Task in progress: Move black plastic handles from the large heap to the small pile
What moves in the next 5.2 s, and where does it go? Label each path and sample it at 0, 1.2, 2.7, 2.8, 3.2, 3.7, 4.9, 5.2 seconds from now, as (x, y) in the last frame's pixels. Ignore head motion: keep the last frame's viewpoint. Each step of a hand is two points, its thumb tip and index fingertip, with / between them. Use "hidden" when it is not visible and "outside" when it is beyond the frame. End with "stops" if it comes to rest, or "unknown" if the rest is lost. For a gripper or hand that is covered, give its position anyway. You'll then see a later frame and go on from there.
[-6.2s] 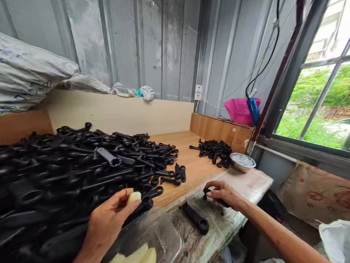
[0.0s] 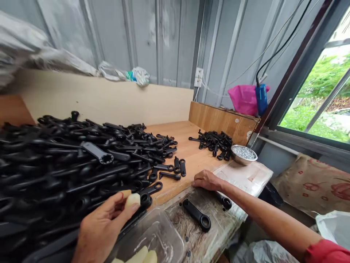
peeled fruit piece: (133, 200) (128, 198) (122, 203) (124, 202) (122, 207) (130, 201) (122, 204) (115, 208)
black plastic handle: (222, 199) (227, 139) hidden hidden hidden hidden hidden hidden
left hand: (135, 202)/(129, 194) (126, 202)/(123, 192) (133, 202)/(124, 205) (133, 203)/(123, 207) (133, 202)/(122, 206) (137, 194)/(134, 194) (138, 203)/(128, 207) (131, 208)/(126, 199)
right hand: (192, 183)/(198, 186) (216, 144)/(215, 139) unknown

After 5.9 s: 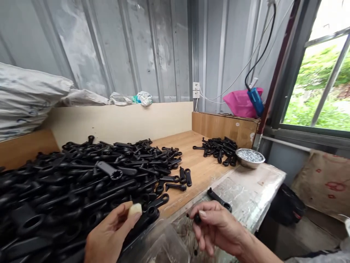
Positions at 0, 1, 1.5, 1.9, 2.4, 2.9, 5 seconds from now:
black plastic handle: (219, 200) (223, 220) (217, 222) (217, 222) (217, 222) (217, 222) hidden
small black ball knob: (197, 218) (223, 209) (221, 197) hidden hidden hidden hidden
right hand: (199, 211)/(191, 217) (221, 209)/(219, 215) (224, 196)/(217, 194) (210, 217)/(211, 221) (209, 219)/(214, 223) (208, 218)/(210, 226) (184, 206)/(189, 210)

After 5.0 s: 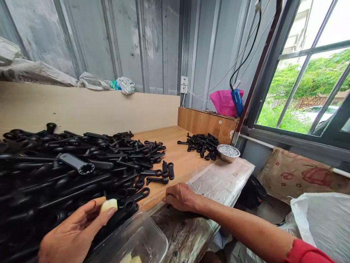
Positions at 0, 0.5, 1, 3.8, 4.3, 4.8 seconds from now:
peeled fruit piece: hidden hidden (112, 205) (105, 214) (105, 212) (104, 210)
black plastic handle: hidden (197, 213) (214, 146) hidden hidden hidden
right hand: (164, 200)/(168, 203) (207, 225)/(201, 212) (209, 147)/(207, 145) unknown

